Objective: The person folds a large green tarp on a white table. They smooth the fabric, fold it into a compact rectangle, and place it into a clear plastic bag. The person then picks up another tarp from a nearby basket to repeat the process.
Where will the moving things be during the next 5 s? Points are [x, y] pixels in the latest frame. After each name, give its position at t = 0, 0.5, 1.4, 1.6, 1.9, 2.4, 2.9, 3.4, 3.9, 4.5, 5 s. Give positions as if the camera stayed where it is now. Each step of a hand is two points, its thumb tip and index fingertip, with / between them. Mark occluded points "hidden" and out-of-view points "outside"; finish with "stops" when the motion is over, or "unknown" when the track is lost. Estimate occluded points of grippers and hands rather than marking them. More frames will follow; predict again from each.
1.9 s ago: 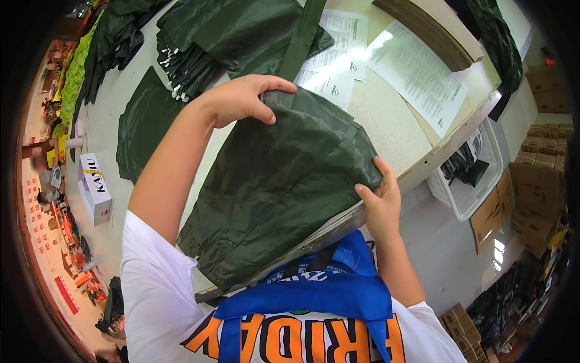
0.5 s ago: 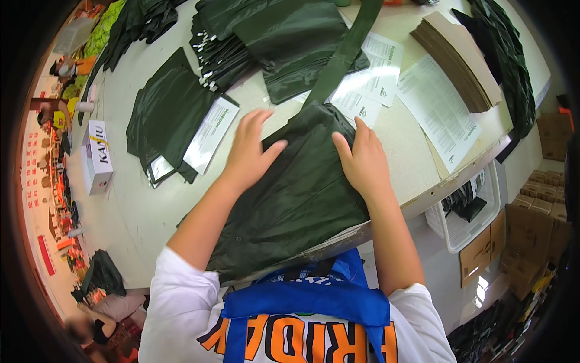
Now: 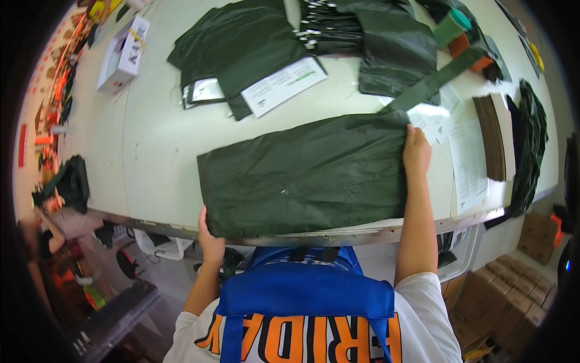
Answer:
large dark green tarp garment: [306, 177] [300, 177] [304, 173] [352, 164] [371, 162] [375, 164] [369, 166] [290, 163] [276, 177] [271, 188] [267, 188]
left hand: [225, 232]/[208, 208] [264, 196]/[257, 168] [210, 185]/[208, 169] [301, 221]/[306, 171] [335, 196]/[318, 153] [340, 201]/[325, 154] [277, 165]/[324, 166] [256, 198]/[274, 187] [243, 205]/[259, 196] [276, 218]/[272, 202] [289, 219]/[300, 215]
right hand: [410, 126]/[411, 138] [404, 121]/[411, 109] [331, 171]/[324, 145] [339, 167]/[323, 152] [355, 169]/[337, 153] [437, 191]/[437, 187] [419, 179]/[410, 172] [300, 216]/[313, 194] [319, 161]/[319, 163] [304, 194]/[304, 167] [290, 245]/[295, 185]

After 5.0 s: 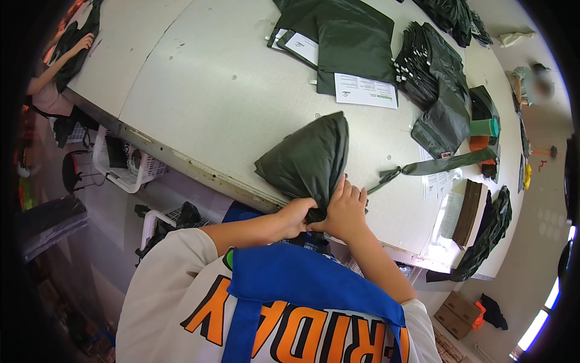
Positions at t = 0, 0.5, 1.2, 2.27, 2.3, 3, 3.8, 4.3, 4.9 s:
large dark green tarp garment: [310, 165] [311, 162] [317, 189] [357, 155] [357, 156] [314, 227] [334, 202] [357, 197] [330, 191]
green pouch with clear printed front: [357, 59] [357, 59] [357, 59] [299, 132] [299, 133] [308, 140] [300, 134] [375, 127] [339, 150]
left hand: [316, 202]/[324, 203] [316, 219]/[312, 212] [318, 113]/[319, 99] [276, 175]/[260, 138] [277, 175]/[262, 140] [277, 166]/[292, 158] [344, 169]/[347, 160] [306, 189]/[311, 151] [302, 178]/[311, 174]
right hand: [310, 227]/[345, 176] [323, 204]/[345, 174] [342, 232]/[352, 199] [354, 183]/[355, 172] [353, 182]/[355, 172] [356, 255]/[349, 228] [334, 217]/[350, 196] [373, 187]/[371, 178] [357, 176]/[362, 172]

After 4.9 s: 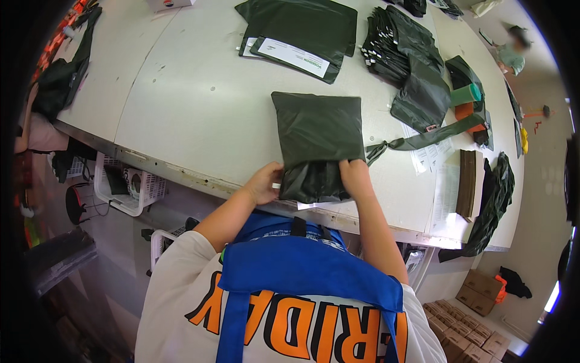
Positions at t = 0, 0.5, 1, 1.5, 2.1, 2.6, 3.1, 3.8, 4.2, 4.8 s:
large dark green tarp garment: [317, 179] [323, 184] [322, 189] [325, 192] [258, 176] [293, 153] [321, 166] [337, 138] [339, 170] [343, 167]
green pouch with clear printed front: [319, 138] [327, 135] [329, 136] [331, 139] [289, 142] [324, 167] [333, 181] [330, 118] [327, 133] [328, 132]
long knotted green fabric strap: [430, 138] [430, 138] [430, 138] [430, 138] [427, 140] [444, 133] stops
left hand: [287, 170]/[297, 166] [311, 182]/[298, 150] [307, 191]/[303, 152] [304, 194]/[288, 152] [232, 156]/[256, 127] [294, 168]/[271, 142] [308, 170]/[293, 153] [342, 179]/[353, 162] [313, 184]/[324, 168] [319, 187]/[321, 183]
right hand: [340, 159]/[346, 156] [333, 157]/[334, 140] [310, 154]/[313, 131] [330, 162]/[333, 140] [398, 174]/[399, 168] [324, 146]/[334, 133] [326, 127]/[329, 127] [391, 178]/[401, 167] [340, 201]/[340, 192] [349, 184]/[342, 184]

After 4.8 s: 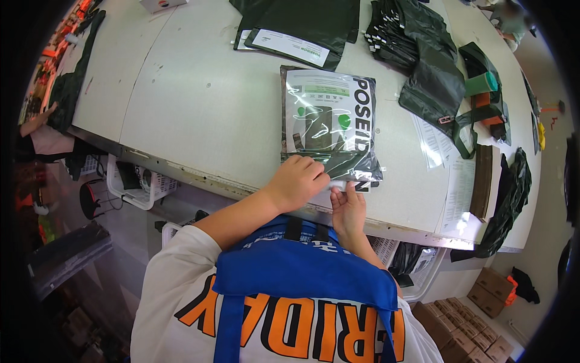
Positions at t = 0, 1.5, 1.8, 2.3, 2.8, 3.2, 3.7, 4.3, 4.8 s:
large dark green tarp garment: [343, 163] [348, 166] [367, 164] hidden hidden hidden hidden [316, 193] [322, 187]
green pouch with clear printed front: [329, 125] [331, 126] [359, 140] [336, 184] [334, 185] [337, 172] [342, 180] [339, 198] [335, 189]
left hand: [318, 185]/[319, 181] [313, 183]/[334, 172] [314, 160]/[339, 127] [303, 157]/[306, 160] [328, 162]/[322, 153] [332, 167]/[336, 171] [320, 169]/[322, 164] [308, 147]/[306, 142] [303, 157]/[301, 151]
right hand: [352, 181]/[345, 181] [379, 181]/[385, 170] [441, 170]/[423, 141] [328, 141]/[344, 121] [338, 142]/[344, 118] [335, 146]/[337, 124] [346, 141]/[350, 124] [330, 173]/[334, 160] [342, 154]/[353, 147]

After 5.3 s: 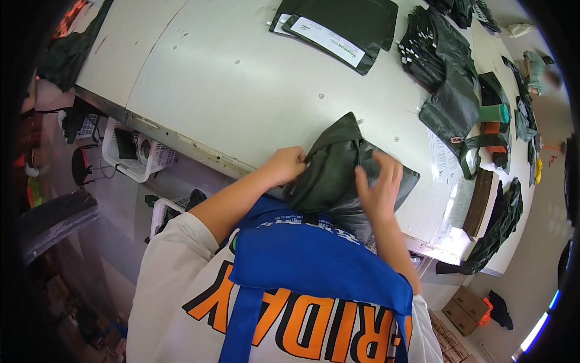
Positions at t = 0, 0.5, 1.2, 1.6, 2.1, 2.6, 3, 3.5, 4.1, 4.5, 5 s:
large dark green tarp garment: [331, 177] [362, 149] [360, 148] [369, 139] [366, 140] [359, 139] [353, 141] [343, 143] hidden hidden hidden
green pouch with clear printed front: [352, 180] [374, 164] [378, 161] [385, 161] [383, 160] [374, 161] [373, 161] [363, 161] [366, 158] [356, 153] [368, 154]
left hand: [305, 163]/[303, 161] [332, 158]/[331, 157] [345, 146]/[347, 151] [350, 148]/[352, 153] [346, 147]/[347, 152] [326, 162]/[326, 157] [323, 168]/[319, 157] [315, 179]/[310, 160] [339, 154]/[340, 144] [323, 137]/[319, 124] [346, 149]/[344, 122]
right hand: [352, 172]/[368, 151] [357, 176]/[370, 148] [348, 174]/[362, 151] [359, 173]/[364, 156] [358, 174]/[363, 157] [342, 175]/[336, 157] [330, 176]/[330, 169] [320, 182]/[327, 156] [327, 168]/[331, 136] [341, 158]/[354, 121] [334, 158]/[352, 129]

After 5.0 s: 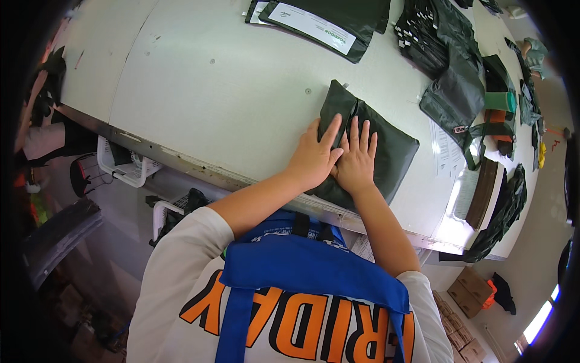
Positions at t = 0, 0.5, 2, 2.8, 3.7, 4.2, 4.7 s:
green pouch with clear printed front: [362, 150] [360, 155] [341, 153] [333, 155] [339, 162] [331, 164] [347, 151]
left hand: [337, 148]/[332, 118] [328, 138]/[335, 117] [300, 179]/[295, 178] [288, 194]/[283, 192] [284, 126]/[299, 118] [284, 133]/[285, 117] [273, 156]/[284, 145]
right hand: [325, 157]/[343, 124] [313, 202]/[311, 193] [334, 126]/[333, 124] [330, 113]/[333, 107] [444, 201]/[417, 201] [374, 168]/[394, 160] [403, 176]/[420, 160]

